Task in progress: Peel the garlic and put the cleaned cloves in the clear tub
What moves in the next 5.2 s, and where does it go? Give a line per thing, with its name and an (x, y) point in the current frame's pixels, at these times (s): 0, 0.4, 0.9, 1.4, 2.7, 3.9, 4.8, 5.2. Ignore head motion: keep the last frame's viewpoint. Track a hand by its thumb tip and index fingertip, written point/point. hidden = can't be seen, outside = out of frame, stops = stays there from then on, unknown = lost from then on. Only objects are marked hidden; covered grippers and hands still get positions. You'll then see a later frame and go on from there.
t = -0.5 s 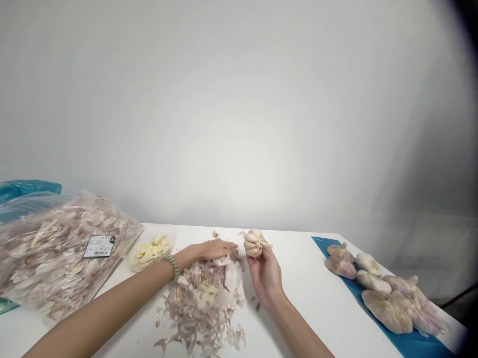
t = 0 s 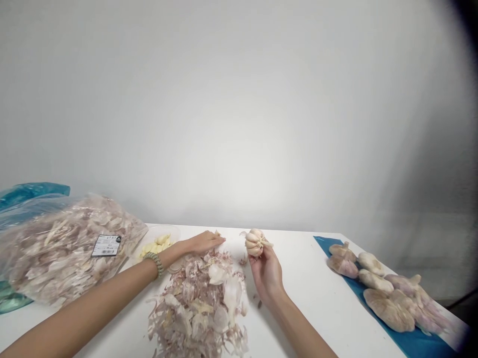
partly peeled garlic bulb: (255, 242) (254, 243) (254, 243) (244, 244) (232, 251) (231, 251) stops
right hand: (260, 237)/(265, 243) (259, 237)/(265, 242) (259, 237)/(262, 243) (248, 241)/(247, 236) (238, 248)/(233, 243) (236, 250)/(231, 246) (234, 249)/(229, 240) (234, 249)/(230, 239)

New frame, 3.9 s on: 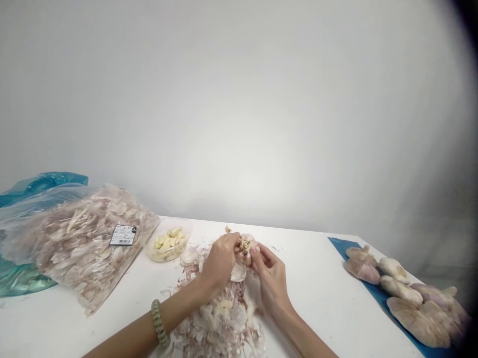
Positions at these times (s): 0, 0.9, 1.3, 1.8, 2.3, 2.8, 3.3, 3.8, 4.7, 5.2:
partly peeled garlic bulb: (246, 248) (242, 247) (243, 246) (243, 246) (247, 243) (247, 243) (250, 241) (254, 241) stops
unpeeled garlic clove: hidden (227, 240) (227, 239) (227, 236) (231, 236) (231, 236) (230, 236) (221, 228) stops
left hand: (235, 244)/(245, 246) (230, 229)/(236, 237) (228, 228)/(233, 239) (230, 233)/(234, 234) (236, 234)/(238, 235) (234, 233)/(237, 235) (234, 233)/(234, 236) (227, 219)/(228, 228) (228, 225)/(224, 225) (231, 212)/(229, 214)
right hand: (251, 247)/(245, 243) (250, 246)/(243, 236) (250, 246)/(244, 235) (251, 245)/(245, 235) (254, 243)/(249, 235) (255, 244)/(249, 235) (258, 242)/(252, 235) (262, 240)/(255, 240) (265, 237)/(258, 241) (265, 238)/(258, 243)

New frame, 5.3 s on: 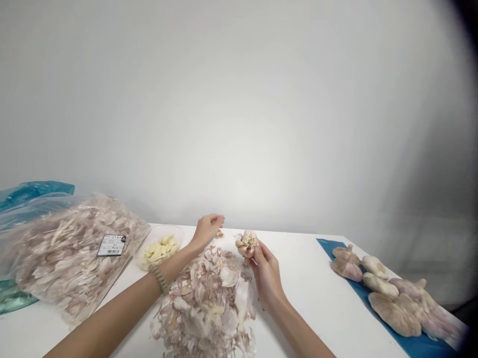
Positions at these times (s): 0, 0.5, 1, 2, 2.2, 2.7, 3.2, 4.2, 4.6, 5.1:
partly peeled garlic bulb: (247, 244) (238, 250) (236, 253) (235, 253) (234, 252) (233, 253) (234, 251) (236, 250) (247, 244) (247, 244)
unpeeled garlic clove: hidden hidden hidden (223, 249) (221, 249) (219, 249) (220, 247) (220, 247) (215, 243) (215, 234)
left hand: (224, 217)/(225, 222) (233, 248)/(238, 248) (227, 251)/(234, 260) (222, 246)/(227, 259) (220, 240)/(225, 250) (219, 237)/(222, 246) (223, 242)/(225, 246) (221, 245)/(224, 242) (213, 243)/(219, 237) (217, 228)/(215, 229)
right hand: (254, 242)/(249, 245) (245, 249)/(240, 246) (242, 251)/(234, 244) (240, 253)/(232, 247) (242, 252)/(233, 245) (241, 252)/(232, 244) (242, 251)/(233, 243) (245, 249)/(237, 251) (254, 245)/(251, 255) (255, 244)/(251, 256)

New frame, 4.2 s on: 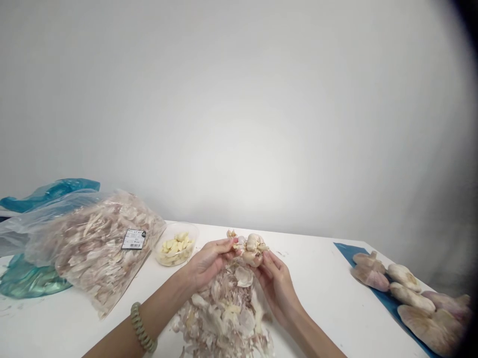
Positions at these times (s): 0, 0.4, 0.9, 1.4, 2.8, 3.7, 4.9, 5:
partly peeled garlic bulb: (253, 250) (264, 244) (264, 244) (268, 243) (264, 245) (263, 244) (255, 256) (255, 256)
unpeeled garlic clove: (236, 246) (232, 241) (230, 233) (231, 227) (222, 233) hidden (225, 234) (225, 234)
left hand: (237, 244)/(240, 242) (229, 242)/(235, 236) (232, 227)/(231, 228) (237, 221)/(235, 226) (229, 227)/(225, 229) unknown
right hand: (263, 249)/(254, 251) (272, 245)/(268, 256) (273, 244)/(268, 257) (276, 242)/(270, 254) (273, 243)/(269, 256) (271, 243)/(268, 256) (255, 256)/(249, 249) (255, 257)/(249, 249)

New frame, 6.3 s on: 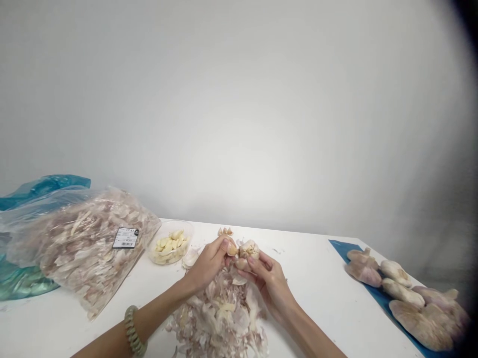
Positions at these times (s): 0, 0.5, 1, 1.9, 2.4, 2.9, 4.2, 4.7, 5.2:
partly peeled garlic bulb: (248, 254) (248, 253) (248, 252) (253, 249) (258, 247) (258, 245) (255, 245) stops
unpeeled garlic clove: (232, 249) (230, 249) (230, 249) (229, 243) (227, 241) (221, 214) (213, 230) stops
left hand: (230, 238)/(235, 252) (231, 241)/(235, 249) (231, 241)/(234, 250) (229, 236)/(235, 238) (228, 236)/(235, 230) (227, 214)/(223, 216) (225, 223)/(221, 221) (225, 224)/(220, 223) (244, 243)/(247, 246)
right hand: (249, 255)/(242, 248) (250, 255)/(241, 248) (251, 255)/(241, 249) (256, 251)/(248, 250) (261, 245)/(257, 245) (260, 246)/(257, 245) (257, 247)/(254, 247) stops

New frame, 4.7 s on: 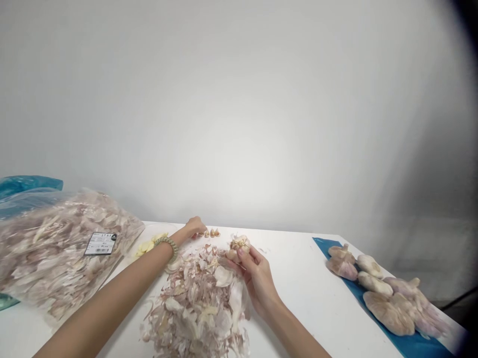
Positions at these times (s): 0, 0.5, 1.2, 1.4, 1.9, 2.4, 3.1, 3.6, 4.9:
partly peeled garlic bulb: (238, 247) (237, 249) (233, 255) stops
left hand: (212, 225)/(208, 225) (228, 245)/(231, 248) (225, 260)/(226, 273) (225, 260)/(227, 274) (226, 260)/(229, 274) (226, 260)/(228, 276) (225, 260)/(230, 273) (224, 257)/(227, 271) (215, 243)/(218, 250)
right hand: (240, 248)/(236, 248) (237, 249)/(235, 247) (229, 257)/(227, 255) (229, 257)/(229, 259) (231, 256)/(229, 257) (231, 257)/(232, 264) (232, 258)/(232, 263) (231, 257)/(230, 260) (234, 254)/(232, 246)

